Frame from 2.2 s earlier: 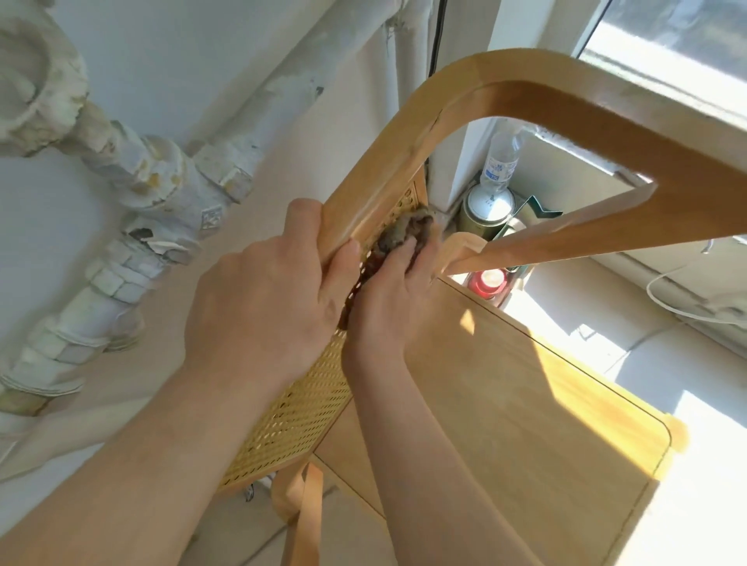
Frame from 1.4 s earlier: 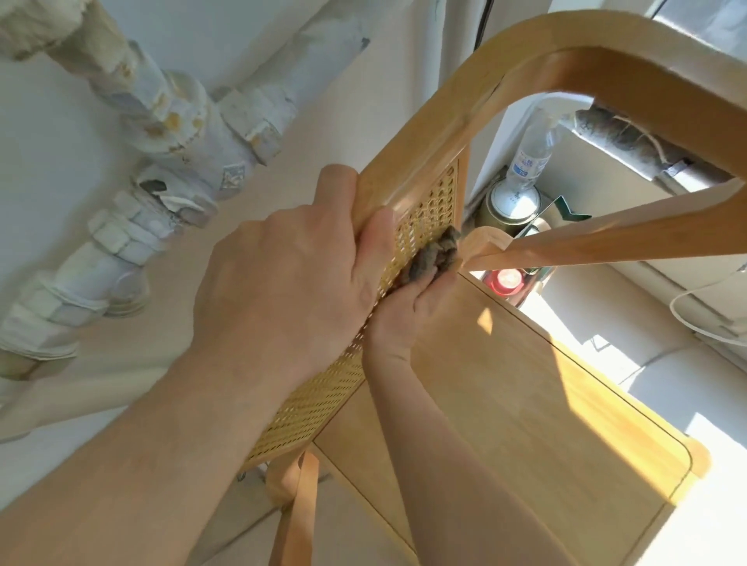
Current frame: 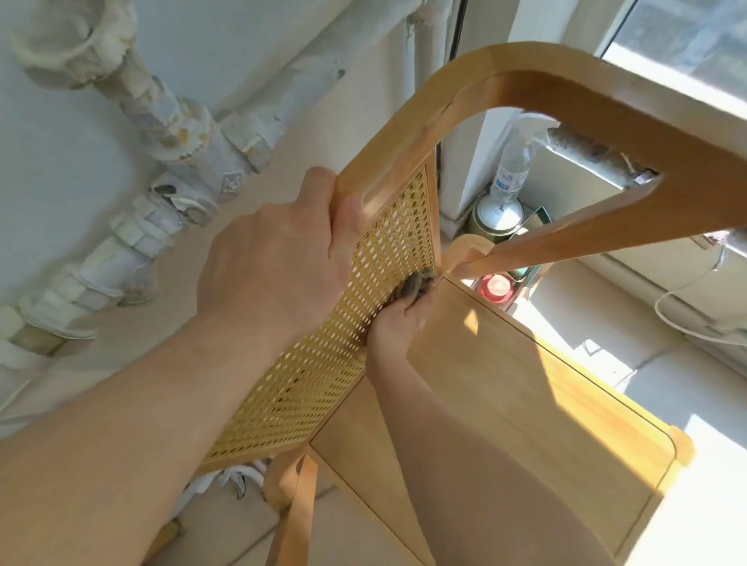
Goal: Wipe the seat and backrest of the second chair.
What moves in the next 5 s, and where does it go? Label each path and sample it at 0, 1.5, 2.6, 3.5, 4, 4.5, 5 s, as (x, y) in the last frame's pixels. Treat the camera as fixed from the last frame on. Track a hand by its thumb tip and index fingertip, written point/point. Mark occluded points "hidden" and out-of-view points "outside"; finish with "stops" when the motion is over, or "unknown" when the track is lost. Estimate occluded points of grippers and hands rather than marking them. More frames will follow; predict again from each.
striped brown-grey rag: (409, 289) (347, 255) (410, 177) (355, 251) (308, 299) (299, 302) (357, 368)
left hand: (361, 192)/(330, 198) (293, 241)/(280, 287) (251, 300)/(226, 329) (258, 293)/(230, 325) (255, 297)/(234, 320) (240, 290)/(228, 313) (239, 290)/(223, 311)
right hand: (415, 286)/(431, 275) (342, 277)/(352, 245) (394, 192)/(422, 166) (341, 281)/(370, 247) (269, 331)/(304, 284) (276, 345)/(309, 303) (353, 375)/(372, 367)

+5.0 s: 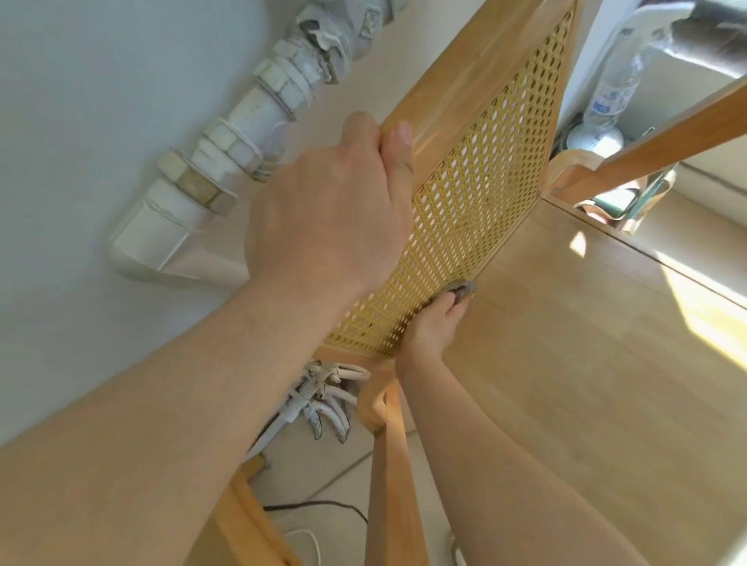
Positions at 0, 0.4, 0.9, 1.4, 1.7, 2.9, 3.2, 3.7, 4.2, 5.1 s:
striped brown-grey rag: (453, 293) (410, 243) (363, 240) (436, 328) (342, 358) hidden hidden hidden hidden (408, 387)
left hand: (400, 116)/(372, 157) (376, 149)/(352, 201) (292, 259)/(268, 289) (265, 247)/(273, 286) (264, 248)/(266, 288) unknown
right hand: (452, 297)/(467, 294) (387, 271)/(420, 234) (336, 269)/(390, 220) (424, 328)/(434, 326) (356, 338)/(348, 335) unknown

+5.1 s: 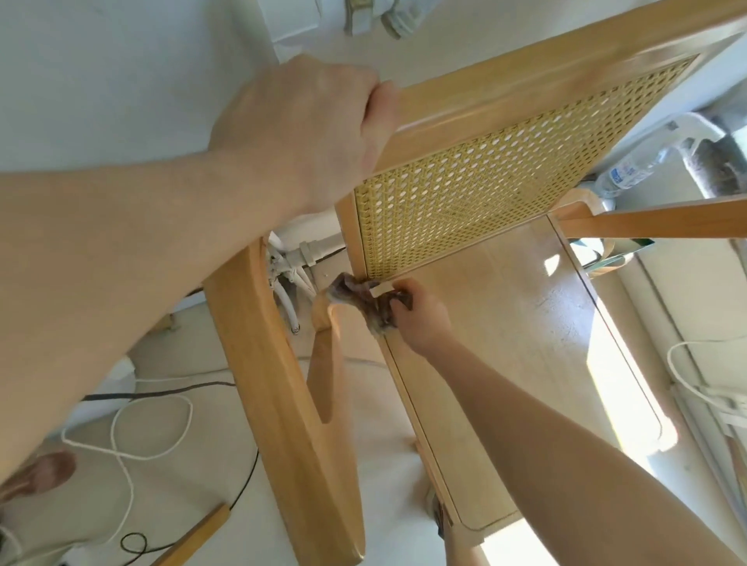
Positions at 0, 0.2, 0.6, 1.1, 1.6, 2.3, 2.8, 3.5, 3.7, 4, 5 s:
striped brown-grey rag: (371, 301) (391, 300) (487, 271) (602, 352) (496, 300) (538, 358) (581, 407) (499, 457) (496, 446) (492, 340) (565, 396)
right hand: (404, 301)/(400, 285) (420, 304)/(419, 275) (454, 289)/(447, 264) (563, 368)/(566, 336) (478, 326)/(467, 298) (516, 391)/(505, 361) (510, 424)/(538, 390) (538, 478)/(506, 443) (530, 459)/(508, 425) (514, 363)/(505, 326) (568, 432)/(577, 397)

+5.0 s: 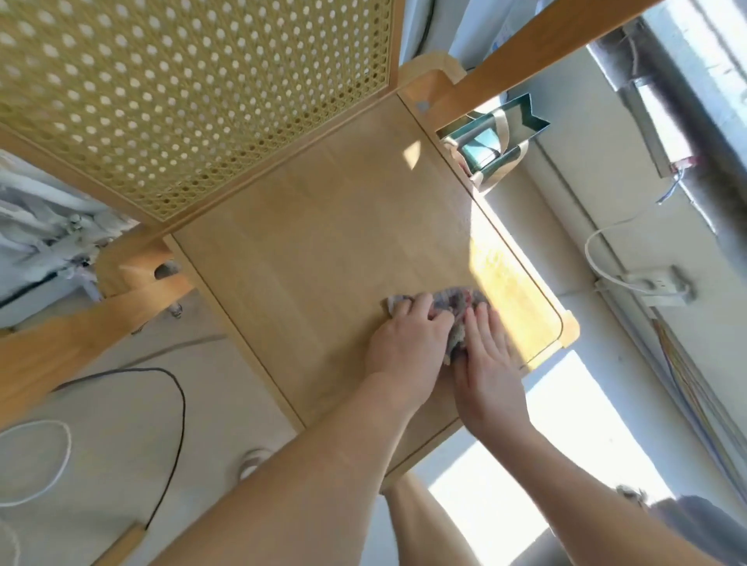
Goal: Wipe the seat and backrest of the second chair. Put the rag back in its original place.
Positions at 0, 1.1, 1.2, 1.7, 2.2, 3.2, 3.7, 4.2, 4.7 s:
striped brown-grey rag: (447, 313) hidden hidden hidden hidden hidden hidden outside outside

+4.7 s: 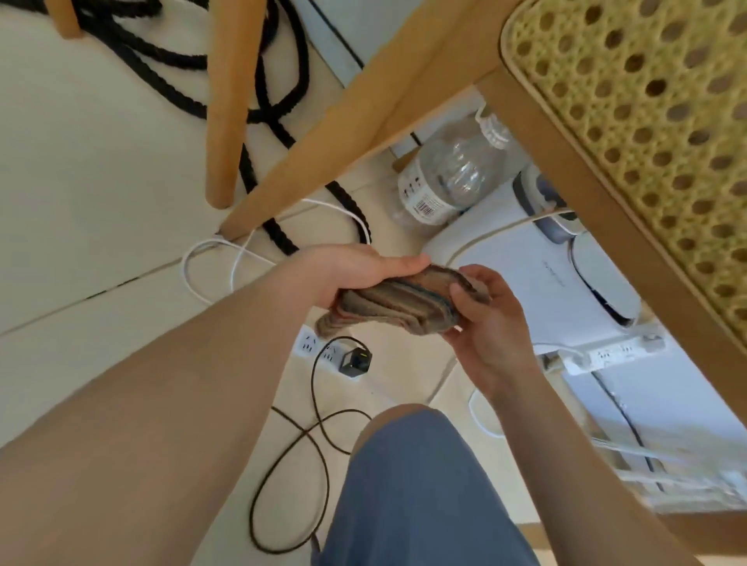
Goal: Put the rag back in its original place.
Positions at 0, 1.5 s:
striped brown-grey rag: (403, 301) (553, 292)
left hand: (434, 264)/(400, 300) (463, 298)/(474, 283)
right hand: (447, 290)/(459, 272) (595, 267)/(626, 252)

